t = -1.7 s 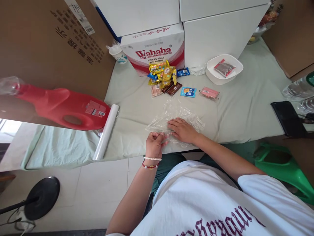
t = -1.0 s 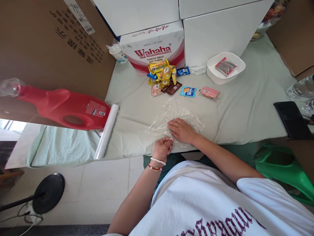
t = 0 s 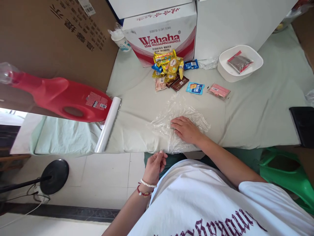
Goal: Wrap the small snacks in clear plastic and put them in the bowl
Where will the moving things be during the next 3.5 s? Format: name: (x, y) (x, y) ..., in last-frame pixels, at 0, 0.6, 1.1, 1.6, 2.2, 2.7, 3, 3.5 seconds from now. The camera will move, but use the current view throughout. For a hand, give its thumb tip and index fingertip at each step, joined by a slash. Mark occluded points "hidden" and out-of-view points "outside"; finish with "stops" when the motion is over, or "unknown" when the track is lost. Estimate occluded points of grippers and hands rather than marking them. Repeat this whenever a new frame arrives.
clear plastic wrap sheet: (178, 123) (179, 124) (182, 125) (182, 124) (183, 122) stops
left hand: (166, 150)/(167, 158) (159, 141)/(158, 146) (162, 134)/(164, 138) (169, 135)/(166, 136) (159, 128)/(155, 127) (174, 136)/(166, 138) (169, 149)/(164, 144) (180, 123)/(179, 115)
right hand: (175, 130)/(170, 128) (175, 130)/(169, 127) (174, 130)/(170, 126) (173, 130)/(168, 123) (178, 124)/(175, 115) stops

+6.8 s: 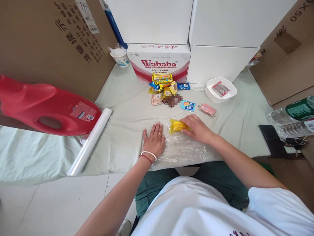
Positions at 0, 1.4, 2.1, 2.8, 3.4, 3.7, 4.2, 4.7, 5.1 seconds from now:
clear plastic wrap sheet: (181, 141) (174, 132) (179, 131) (177, 131) (182, 134) (168, 128) (172, 121) (189, 110) (201, 102)
yellow snack packet: (179, 126) (175, 134) (175, 134) (172, 129) (175, 132) (166, 129) (171, 121) (187, 111) (199, 103)
left hand: (163, 136)/(162, 125) (161, 142)/(163, 138) (160, 129)/(158, 123) (168, 132)/(171, 129) (174, 138)/(174, 129) (173, 142)/(175, 134) (154, 144)/(156, 142) stops
right hand: (182, 131)/(179, 123) (189, 128)/(189, 131) (170, 119)/(171, 118) (177, 142)/(169, 136) (193, 134)/(192, 133) (172, 124)/(170, 124) (173, 123)/(172, 117) unknown

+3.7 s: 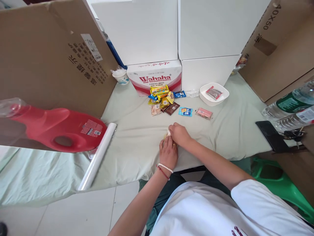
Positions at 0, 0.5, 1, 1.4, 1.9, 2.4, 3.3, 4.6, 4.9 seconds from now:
clear plastic wrap sheet: (168, 134) (172, 127) (186, 115) (196, 107) (207, 98) stops
yellow snack packet: (167, 136) (171, 128) (184, 116) (195, 108) (207, 98) stops
clear plastic wrap sheet: (192, 94) (192, 94) (192, 94) (188, 92) (189, 124) (195, 146) (188, 139) (182, 144) (178, 142)
left hand: (175, 147)/(176, 139) (157, 152)/(159, 150) (158, 151)/(160, 149) (157, 152)/(159, 149) (158, 150)/(157, 148) (190, 146)/(183, 144) (169, 139)/(165, 141) (176, 140)/(173, 143) (165, 137)/(162, 141)
right hand: (172, 130)/(170, 131) (173, 129)/(172, 124) unknown

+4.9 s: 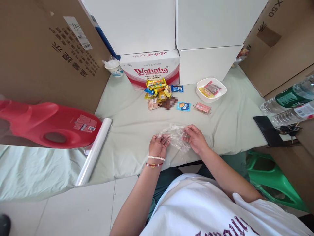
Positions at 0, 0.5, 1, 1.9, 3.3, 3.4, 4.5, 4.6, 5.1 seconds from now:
clear plastic wrap sheet: (175, 137) (171, 132) (176, 132) (174, 141) (184, 148) (184, 147) (170, 141) (172, 140) (176, 141)
yellow packet with dark stripe: (168, 91) (168, 91) (168, 91) (168, 91) (168, 91) (168, 91) (167, 89) (166, 91) (183, 100)
left hand: (163, 133)/(159, 136) (151, 134)/(148, 134) (165, 134)/(168, 123) (164, 152)/(161, 154) (173, 141)/(171, 131) (172, 142)/(171, 131) (166, 142)/(162, 130) stops
right hand: (185, 128)/(186, 131) (192, 126)/(194, 129) (189, 128)/(192, 130) (190, 123)/(191, 126) (204, 128)/(201, 130) (199, 124)/(196, 123) (167, 91)/(171, 85) (163, 92)/(167, 85) (183, 94)/(182, 94)

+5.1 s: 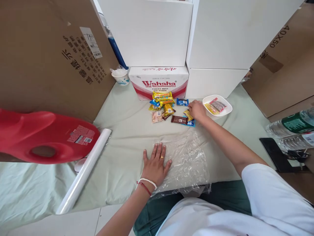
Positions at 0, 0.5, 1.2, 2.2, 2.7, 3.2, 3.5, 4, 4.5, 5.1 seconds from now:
bunch of yellow snack bars: (162, 97) (162, 97) (162, 97) (169, 116) (168, 117) (168, 117) (168, 117) (168, 117) (168, 117) (163, 115)
light blue snack packet: hidden hidden (202, 124) (202, 135) stops
light blue snack packet: hidden hidden hidden (165, 103) (165, 103) (177, 93) (198, 143) (184, 110) hidden hidden
right hand: (189, 108)/(187, 108) (172, 106)/(171, 103) (208, 119)/(209, 122) (170, 117)/(169, 111) (167, 103)/(168, 101) (184, 92)/(186, 91) (197, 134)/(196, 131) (187, 109)/(186, 107) (178, 117)/(173, 113) (170, 115)/(166, 111)

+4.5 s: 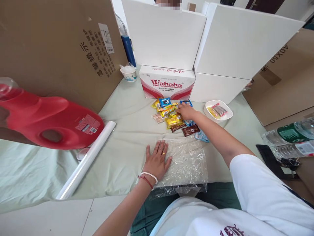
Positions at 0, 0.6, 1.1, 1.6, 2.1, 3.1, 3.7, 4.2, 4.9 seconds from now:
clear plastic wrap sheet: (183, 165) (183, 165) (184, 166) (191, 170) (190, 170) (187, 170) (186, 164) (182, 162) (181, 158)
bunch of yellow snack bars: (170, 115) (169, 114) (196, 157) (196, 156) (182, 162) (182, 164) (188, 162) (185, 161) (187, 159)
left hand: (170, 157)/(168, 144) (169, 157)/(168, 144) (173, 157)/(169, 144) (175, 164)/(169, 146) (173, 163)/(171, 147) (168, 162)/(167, 147) (163, 162)/(165, 151) (169, 173)/(171, 155) (163, 160)/(162, 160)
right hand: (181, 117)/(176, 113) (174, 114)/(170, 110) (197, 165)/(194, 158) (201, 160)/(194, 153) (186, 170)/(181, 156) (186, 166)/(182, 158) (198, 191)/(190, 169) (197, 164)/(188, 163) (190, 143)/(187, 140)

